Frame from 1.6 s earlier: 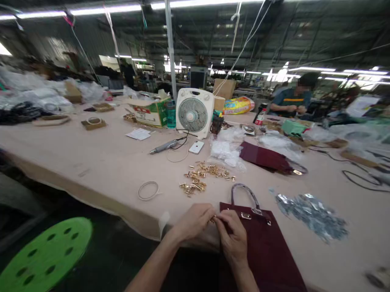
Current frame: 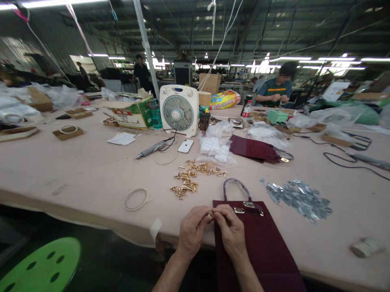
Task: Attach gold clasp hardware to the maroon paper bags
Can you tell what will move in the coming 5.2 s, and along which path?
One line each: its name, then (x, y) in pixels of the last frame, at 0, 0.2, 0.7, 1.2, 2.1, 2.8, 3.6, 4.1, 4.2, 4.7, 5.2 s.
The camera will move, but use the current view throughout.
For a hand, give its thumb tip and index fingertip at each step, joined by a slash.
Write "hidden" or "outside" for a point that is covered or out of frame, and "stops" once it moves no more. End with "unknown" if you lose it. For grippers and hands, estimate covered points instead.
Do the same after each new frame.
maroon bag panel with handle and beige lining: (253, 247) (253, 247) (253, 247) (249, 254) (248, 245) (253, 246) (255, 245) stops
small gold clasp: (210, 214) (212, 216) (219, 215) (250, 215) (254, 205) (253, 205) (250, 205) (250, 206) (249, 206) hidden hidden
left hand: (208, 217)/(212, 211) (209, 220)/(214, 212) (212, 217)/(220, 210) (229, 220)/(224, 200) (230, 199)/(241, 202) (231, 201)/(236, 201) stops
right hand: (216, 213)/(213, 214) (218, 212)/(214, 217) (226, 211)/(215, 218) (251, 220)/(248, 214) (258, 210)/(255, 203) (260, 210)/(252, 201) (257, 210)/(248, 203) (256, 211)/(247, 203) (256, 210)/(246, 202) (255, 214)/(244, 203) (260, 226)/(248, 206)

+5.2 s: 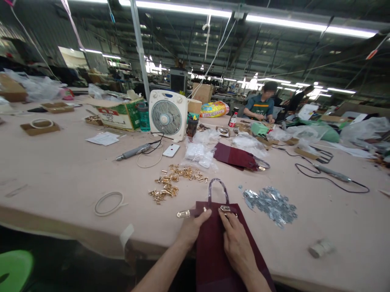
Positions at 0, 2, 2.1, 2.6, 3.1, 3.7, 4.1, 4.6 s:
maroon bag panel with handle and beige lining: (224, 251) (237, 266) (233, 267) (223, 263) (218, 252) (223, 251) (222, 249) (224, 242)
right hand: (230, 230)/(220, 210) (292, 273)/(278, 240) (277, 260)/(270, 236) (254, 236)/(249, 225) (253, 221)/(263, 213) (249, 220)/(247, 216) (251, 220)/(247, 216) (256, 221)/(251, 215)

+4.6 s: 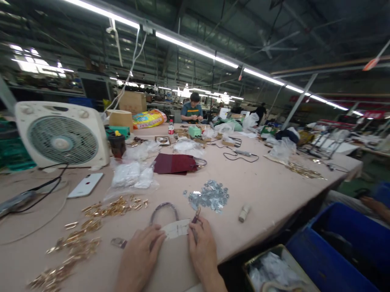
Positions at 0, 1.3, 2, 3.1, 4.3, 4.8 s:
maroon bag panel with handle and beige lining: (174, 272) (169, 290) stops
silver metal backing plate: hidden hidden (196, 216) hidden (159, 244) (160, 242)
left hand: (165, 235)/(165, 236) (168, 250)/(166, 230) (168, 259)/(162, 235) (165, 258)/(160, 237) (165, 257)/(158, 237) (163, 250)/(163, 232)
right hand: (193, 230)/(189, 226) (211, 204)/(212, 202) (197, 218)/(197, 211) (161, 241)/(157, 243) (161, 241)/(159, 242) (168, 241)/(163, 238)

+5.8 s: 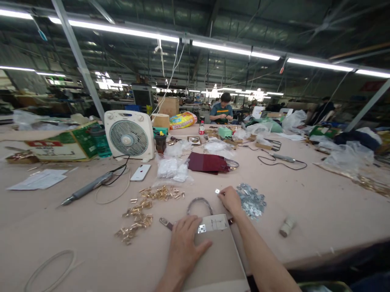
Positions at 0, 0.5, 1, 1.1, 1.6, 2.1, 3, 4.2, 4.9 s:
silver metal backing plate: (218, 191) (231, 197) (231, 215) (233, 216) (229, 220) (230, 222) (221, 229) (222, 226) (222, 226)
left hand: (206, 242)/(203, 220) (208, 240)/(204, 219) (228, 237)/(221, 226) (227, 233)/(221, 226) (227, 230)/(223, 229) (227, 233)/(221, 222) (224, 233)/(220, 223) (227, 235)/(224, 223) (182, 250)/(180, 233)
right hand: (220, 194)/(220, 196) (233, 202)/(231, 197) (233, 221)/(230, 216) (234, 221)/(232, 215) (232, 220)/(230, 218) (232, 220)/(230, 219) (223, 224)/(221, 221) (243, 202)/(241, 203) (248, 202)/(249, 199)

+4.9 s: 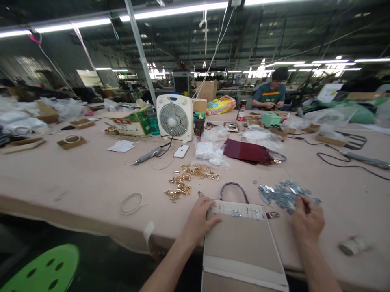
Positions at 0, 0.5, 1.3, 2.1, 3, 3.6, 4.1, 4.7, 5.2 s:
short beige cylindrical tool: (355, 246) (355, 246) (355, 246) (355, 246) (360, 246) (320, 236) (277, 217) (271, 216) (268, 217)
silver metal backing plate: hidden (245, 192) (214, 208) (214, 210) (218, 205) stops
left hand: (219, 219)/(217, 205) (215, 214)/(215, 210) (221, 220)/(216, 203) (219, 217)/(214, 203) (220, 210)/(219, 198) (264, 235)/(264, 216) (262, 230)/(261, 213) (261, 227)/(261, 210) (260, 226)/(261, 210)
right hand: (298, 198)/(298, 195) (245, 195)/(244, 188) (217, 204)/(215, 205) (215, 205)/(213, 204) (356, 243)/(362, 234) (334, 231)/(321, 218) (298, 205)/(290, 212) (284, 206)/(276, 214) (275, 205)/(268, 213)

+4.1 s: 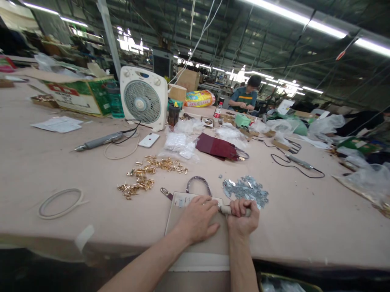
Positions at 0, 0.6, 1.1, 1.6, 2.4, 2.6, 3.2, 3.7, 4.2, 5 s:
short beige cylindrical tool: (235, 211) (230, 208) (227, 207) (223, 201) (221, 200) (228, 200) (221, 203) (222, 204) (206, 206) (206, 211)
left hand: (220, 226)/(221, 209) (219, 224)/(222, 206) (219, 222)/(221, 206) (221, 225)/(219, 199) (223, 226)/(218, 200) (222, 226)/(218, 200) (223, 227)/(219, 200) (199, 213)/(201, 203) (197, 211)/(200, 205) (193, 210)/(200, 205)
right hand: (254, 201)/(246, 208) (242, 203)/(235, 210) (235, 201)/(228, 209) (233, 182)/(227, 191) (226, 179)/(223, 190) (238, 184)/(233, 195) (230, 185)/(227, 198) (232, 189)/(226, 199) (223, 192)/(216, 202) (224, 204)/(215, 213)

